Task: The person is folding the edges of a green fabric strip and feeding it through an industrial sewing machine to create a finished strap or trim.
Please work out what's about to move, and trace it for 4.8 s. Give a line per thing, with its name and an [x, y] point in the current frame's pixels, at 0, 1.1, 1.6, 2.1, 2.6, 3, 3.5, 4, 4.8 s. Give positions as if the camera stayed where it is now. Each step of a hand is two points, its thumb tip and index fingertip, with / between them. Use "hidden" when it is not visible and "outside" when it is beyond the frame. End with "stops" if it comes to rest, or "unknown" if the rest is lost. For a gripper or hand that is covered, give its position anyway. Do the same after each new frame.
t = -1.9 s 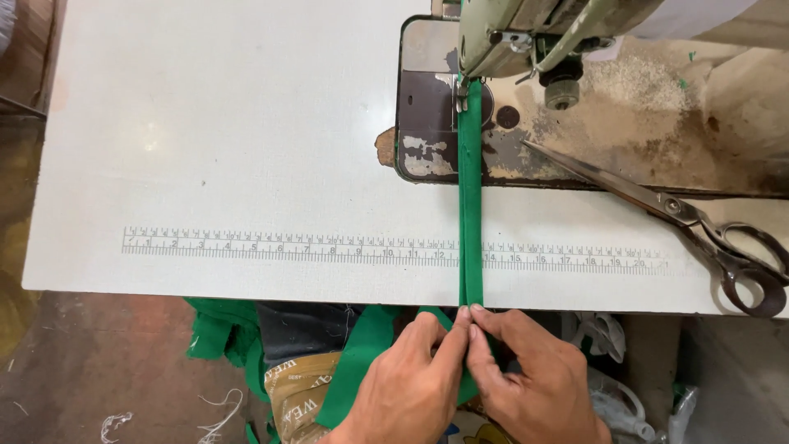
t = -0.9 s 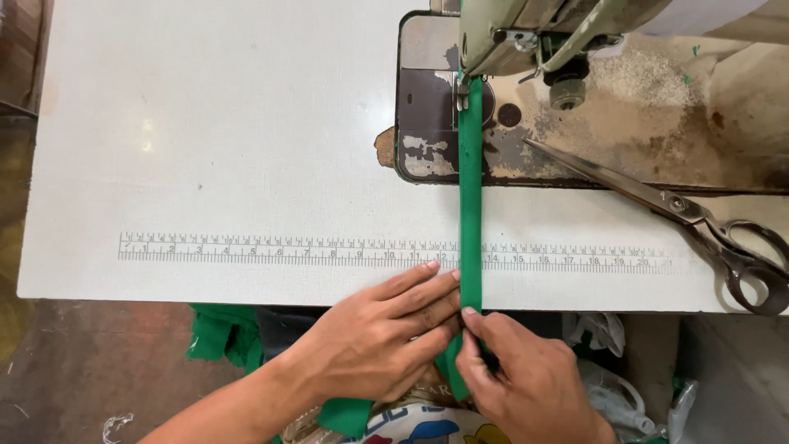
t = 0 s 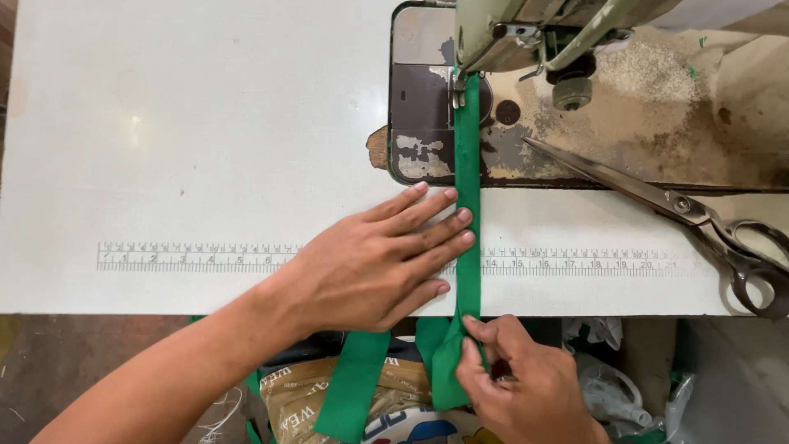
folded green fabric strip: [467, 228] [466, 197] [466, 153] [468, 117] [464, 194] [469, 221] stops
left hand: [447, 290]/[473, 236] [403, 83]/[446, 52] outside outside [446, 260]/[417, 233] [456, 327]/[445, 294] [463, 355]/[468, 315] [451, 375]/[464, 331] [458, 322]/[479, 286]
right hand: [466, 349]/[472, 344] [457, 284]/[444, 235] [453, 257]/[441, 208] [455, 190]/[440, 146] [470, 272]/[493, 267] [475, 329]/[497, 313] [474, 349]/[470, 319] [468, 345]/[466, 322] [465, 343]/[470, 334]

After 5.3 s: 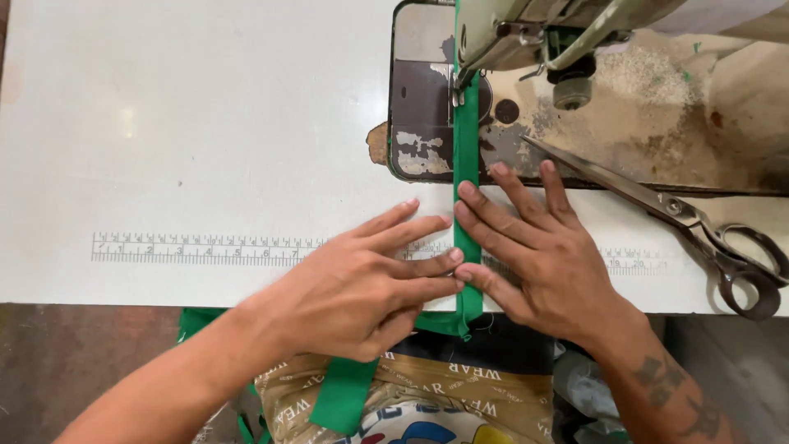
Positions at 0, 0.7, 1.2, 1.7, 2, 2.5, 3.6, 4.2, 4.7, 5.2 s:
folded green fabric strip: [466, 197] [465, 164] [463, 128] [461, 185] [464, 214] [466, 216] [465, 213] [463, 197] [467, 194] [459, 143]
left hand: [422, 308]/[460, 286] [467, 16]/outside outside [444, 286]/[410, 253] [448, 317]/[435, 287] [460, 343]/[463, 304] [445, 348]/[458, 323] [448, 300]/[472, 246] [423, 36]/[439, 5] unknown
right hand: [461, 267]/[452, 205] [452, 269]/[447, 212] [449, 198]/[440, 150] [463, 285]/[490, 276] [471, 320]/[497, 304] [471, 333]/[477, 316] [459, 340]/[459, 317] [460, 217]/[452, 147] [465, 303]/[450, 261] [454, 239]/[442, 191]

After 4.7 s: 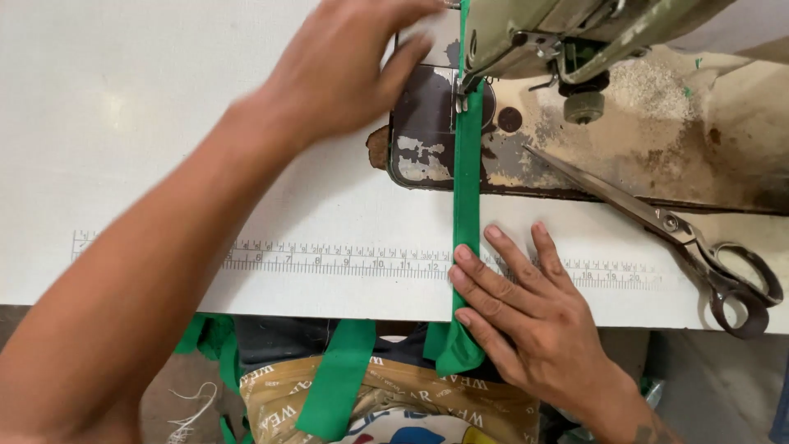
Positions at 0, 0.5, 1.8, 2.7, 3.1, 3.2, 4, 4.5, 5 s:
folded green fabric strip: [467, 203] [460, 150] [464, 237] [470, 213] [468, 194] [468, 194] [469, 197] [468, 202] [467, 154]
right hand: [462, 314]/[448, 271] [452, 248]/[442, 199] [470, 355]/[483, 336] [481, 225]/[486, 167] [466, 247]/[451, 195] [469, 264]/[451, 216] [459, 312]/[448, 284] [450, 320]/[448, 289] [460, 240]/[443, 210]

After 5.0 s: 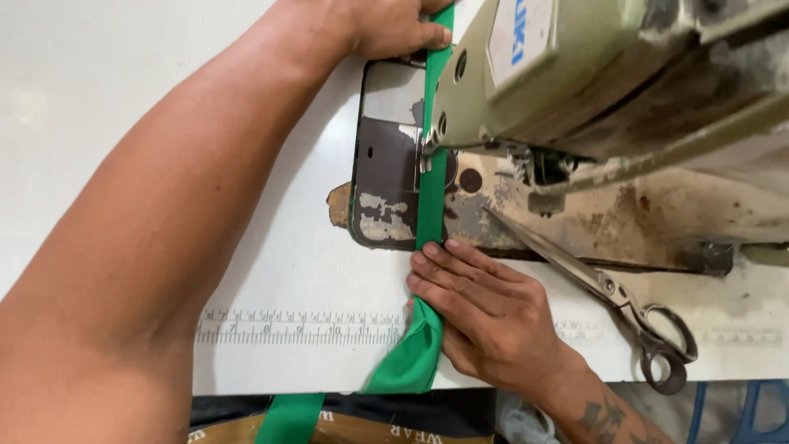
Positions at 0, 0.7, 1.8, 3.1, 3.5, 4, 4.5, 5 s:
folded green fabric strip: [430, 210] [425, 229] [434, 285] [441, 263] [440, 247] [435, 230] [436, 185] [435, 231]
left hand: [450, 30]/[434, 20] [381, 244]/[349, 206] [403, 440]/[415, 396] [418, 389]/[452, 331] [409, 388]/[427, 342] [442, 97]/[445, 74] [450, 37]/[447, 7] [391, 355]/[422, 314]
right hand: [425, 312]/[409, 280] [426, 350]/[458, 320] [422, 429]/[427, 421] [445, 320]/[436, 269] [429, 340]/[426, 280] [421, 345]/[420, 294] [426, 269]/[419, 219] [447, 341]/[456, 303]

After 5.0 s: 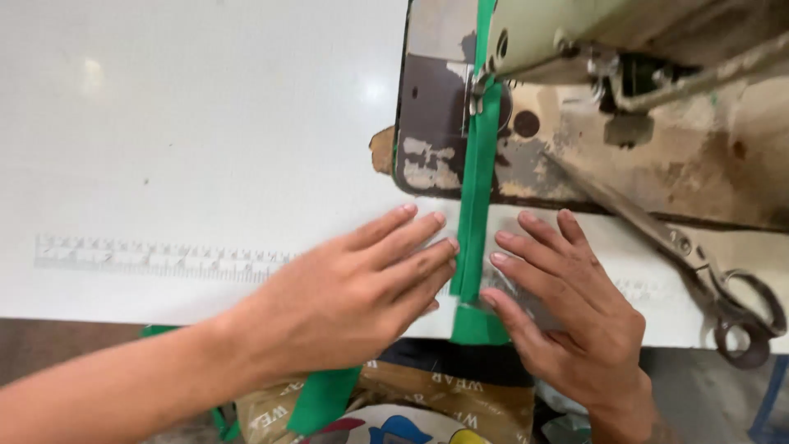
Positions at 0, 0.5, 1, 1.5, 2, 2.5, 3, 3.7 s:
folded green fabric strip: [477, 179] [482, 207] [488, 209] [488, 202] [485, 204] [480, 198] [484, 143] [491, 77]
left hand: [426, 308]/[460, 268] [447, 343]/[466, 289] [453, 341]/[465, 292] [455, 372]/[470, 296] [435, 357]/[463, 311] [408, 76]/[433, 81] [432, 17]/outside outside
right hand: [486, 297]/[498, 257] [489, 300]/[491, 287] [494, 304]/[498, 294] [490, 312]/[496, 299] [464, 322]/[470, 299] [461, 349]/[458, 298] [463, 271]/[459, 230] [470, 200]/[469, 138]

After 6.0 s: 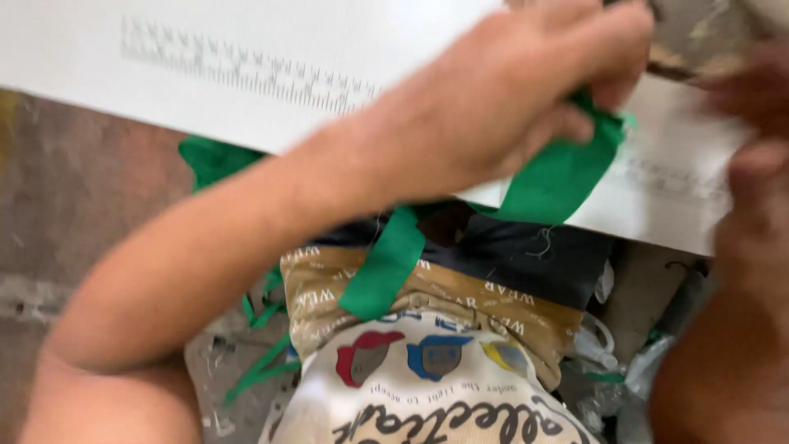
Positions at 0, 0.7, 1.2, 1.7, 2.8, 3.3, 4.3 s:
flat green fabric strip: [555, 179] [513, 213] [345, 246] [713, 161] [676, 204] [676, 208] [693, 194]
left hand: [553, 133]/[603, 85] [672, 313]/[664, 169] outside [535, 76]/[545, 88] [498, 95]/[480, 102] [480, 113]/[461, 107] [497, 113]/[541, 23]
right hand: [754, 168]/[749, 65] [628, 239]/[600, 215] [446, 326]/[455, 312] outside [545, 143]/[557, 132] [577, 131]/[541, 142] [536, 152]/[543, 127]

